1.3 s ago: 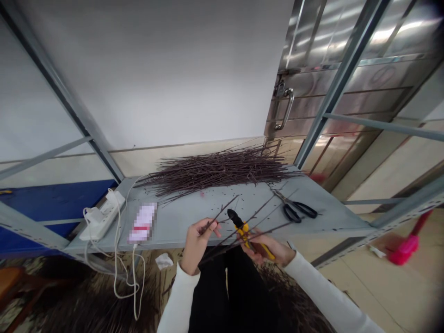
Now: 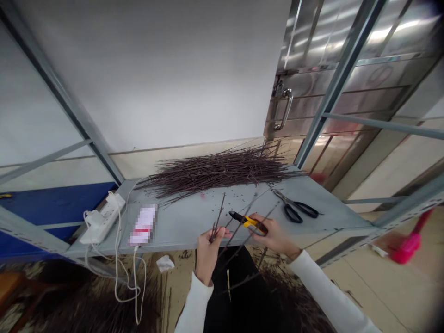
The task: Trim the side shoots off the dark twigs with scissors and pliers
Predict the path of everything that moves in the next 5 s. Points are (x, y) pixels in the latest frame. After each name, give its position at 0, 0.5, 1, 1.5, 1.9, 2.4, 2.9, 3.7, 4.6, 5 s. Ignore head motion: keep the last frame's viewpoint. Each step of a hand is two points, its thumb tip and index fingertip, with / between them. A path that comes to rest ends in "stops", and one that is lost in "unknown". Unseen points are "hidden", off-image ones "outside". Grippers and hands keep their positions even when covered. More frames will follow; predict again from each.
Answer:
yellow-handled cutting pliers: (249, 223) (254, 234) (279, 219) (308, 217) (250, 214) (241, 210) stops
black-handled scissors: (295, 207) (295, 207) (295, 207) (295, 207) (295, 207) (295, 207) (295, 207) (294, 203) (292, 192) (278, 199)
small bunch of dark branching twigs: (215, 231) (220, 230) (210, 230) (207, 227) (204, 225) (200, 224) (207, 226) (211, 216) (220, 228) (221, 229)
left hand: (225, 228)/(228, 233) (230, 226)/(234, 232) (220, 224)/(221, 229) (214, 220)/(217, 224) (211, 220)/(213, 225) (207, 218)/(209, 222) (208, 225)/(210, 229) (216, 218)/(215, 216) (221, 227)/(223, 227) (222, 232)/(223, 232)
right hand: (251, 233)/(248, 222) (254, 244)/(251, 241) (274, 228)/(265, 228) (292, 216)/(289, 216) (249, 224)/(253, 215) (242, 209)/(239, 207) (220, 242)/(221, 231) (286, 209)/(284, 206) (292, 197)/(296, 189) (267, 203)/(267, 196)

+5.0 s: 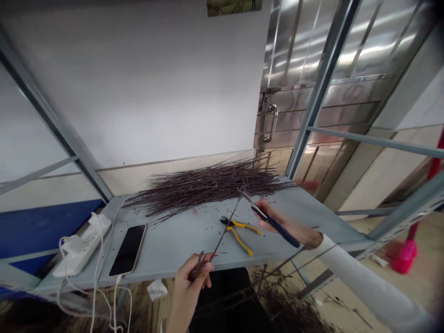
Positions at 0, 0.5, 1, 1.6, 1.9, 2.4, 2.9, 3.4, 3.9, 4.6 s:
black-handled scissors: (269, 220) (278, 241) (273, 237) (279, 243) (280, 241) (288, 244) (285, 247) (280, 246) stops
small bunch of dark branching twigs: (211, 256) (214, 263) (213, 269) (223, 253) (228, 240) (239, 246) (234, 244) (233, 246) stops
left hand: (211, 261)/(213, 258) (214, 268)/(217, 270) (216, 273)/(217, 269) (231, 258)/(233, 244) (237, 238)/(239, 228) (248, 243)/(248, 251) (239, 242)/(242, 245) (237, 243)/(242, 246) (237, 244)/(243, 247) (236, 246)/(241, 250)
right hand: (258, 224)/(258, 216) (262, 246)/(261, 230) (257, 236)/(272, 231) (261, 242)/(277, 236) (262, 243)/(278, 234) (269, 250)/(280, 237) (264, 250)/(279, 240) (260, 247)/(276, 238) (261, 249)/(271, 236) (258, 253)/(269, 238)

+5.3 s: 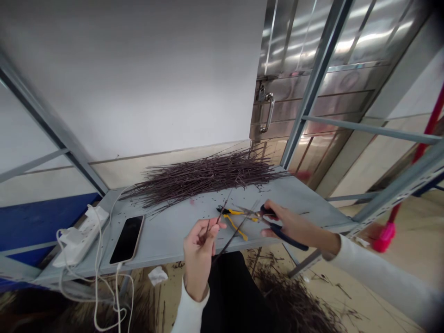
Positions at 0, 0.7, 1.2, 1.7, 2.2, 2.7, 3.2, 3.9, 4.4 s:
yellow-handled cutting pliers: (234, 216) (234, 216) (234, 212) (234, 210) (246, 230) (246, 226) (245, 225) (233, 215) (323, 204)
black-handled scissors: (270, 221) (280, 212) stops
small bunch of dark branching twigs: (214, 228) (215, 228) (211, 234) (208, 234) (208, 234) (213, 235) (213, 235) (207, 233) (200, 233)
left hand: (217, 224)/(219, 223) (219, 225)/(219, 224) (216, 231)/(216, 229) (211, 230)/(212, 230) (211, 231)/(213, 230) (215, 231)/(217, 231) (217, 233)/(219, 234) (216, 228)/(214, 228) (206, 227)/(206, 226)
right hand: (261, 227)/(266, 213) (248, 220)/(250, 210) (238, 228)/(240, 210) (241, 219)/(238, 210) (247, 234)/(239, 213) (243, 233)/(235, 215) (245, 230)/(235, 215) (236, 219)/(234, 205) (305, 206)/(298, 201)

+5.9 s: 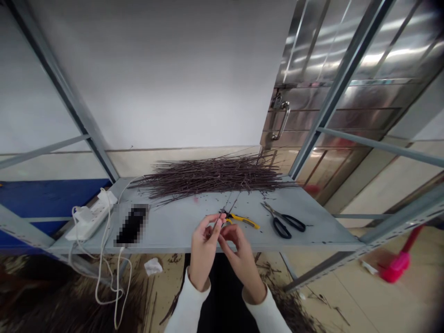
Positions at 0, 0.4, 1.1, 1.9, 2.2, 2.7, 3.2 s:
black-handled scissors: (282, 220) (282, 220) (282, 220) (282, 220) (282, 220) (282, 220) (282, 211)
small bunch of dark branching twigs: (219, 225) (219, 226) (220, 222) (211, 218) (209, 219) (211, 220) (210, 224)
left hand: (222, 219)/(224, 217) (221, 217)/(224, 220) (225, 222)/(225, 214) (217, 223)/(217, 220) (214, 219)/(211, 220) (215, 224)/(212, 228) (217, 227)/(213, 232)
right hand: (221, 235)/(223, 235) (226, 223)/(234, 223) (224, 227)/(225, 228) (217, 218)/(219, 218) (263, 219)/(258, 221) (286, 229)/(286, 223) (288, 218)/(283, 210)

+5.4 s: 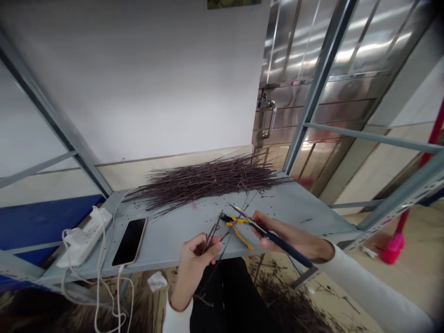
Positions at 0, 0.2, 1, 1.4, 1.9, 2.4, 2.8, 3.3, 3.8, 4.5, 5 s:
black-handled scissors: hidden (271, 235) (267, 243) (267, 240) (277, 246) (278, 247) (277, 251) (274, 255) (282, 227) (285, 215) (281, 217)
small bunch of dark branching twigs: (213, 240) (213, 240) (219, 239) (224, 235) (229, 246) (228, 245) (227, 240) (228, 242) (212, 231) (206, 232) (203, 233)
left hand: (224, 242)/(219, 250) (225, 243)/(219, 251) (224, 238)/(226, 232) (230, 236)/(231, 224) (238, 242)/(241, 246) (235, 244)/(238, 249) (231, 236)/(231, 241) (235, 240)/(229, 248) (219, 227)/(218, 234) (209, 225)/(210, 235) (204, 230)/(204, 239)

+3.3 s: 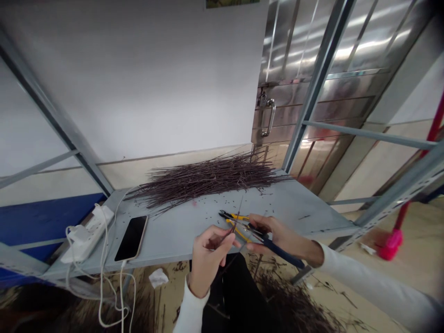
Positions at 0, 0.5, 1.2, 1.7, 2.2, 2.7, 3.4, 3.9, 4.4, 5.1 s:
yellow-handled cutting pliers: (235, 222) (235, 222) (235, 222) (234, 217) (226, 217) (221, 223) (235, 223) (225, 238) (231, 244) (239, 235)
black-handled scissors: (266, 240) (278, 219) (282, 211) (277, 212) stops
small bunch of dark branching twigs: (226, 236) (211, 226) (206, 226) (202, 228) (205, 230) (210, 231) (213, 235) (209, 234) (214, 237) (208, 239)
left hand: (233, 234)/(227, 242) (217, 221)/(217, 229) (208, 220)/(209, 230) (203, 225)/(204, 234) (207, 224)/(207, 233) (214, 226)/(211, 236) (220, 225)/(217, 240) (216, 228)/(215, 232) (222, 231)/(220, 237) (222, 233)/(220, 243)

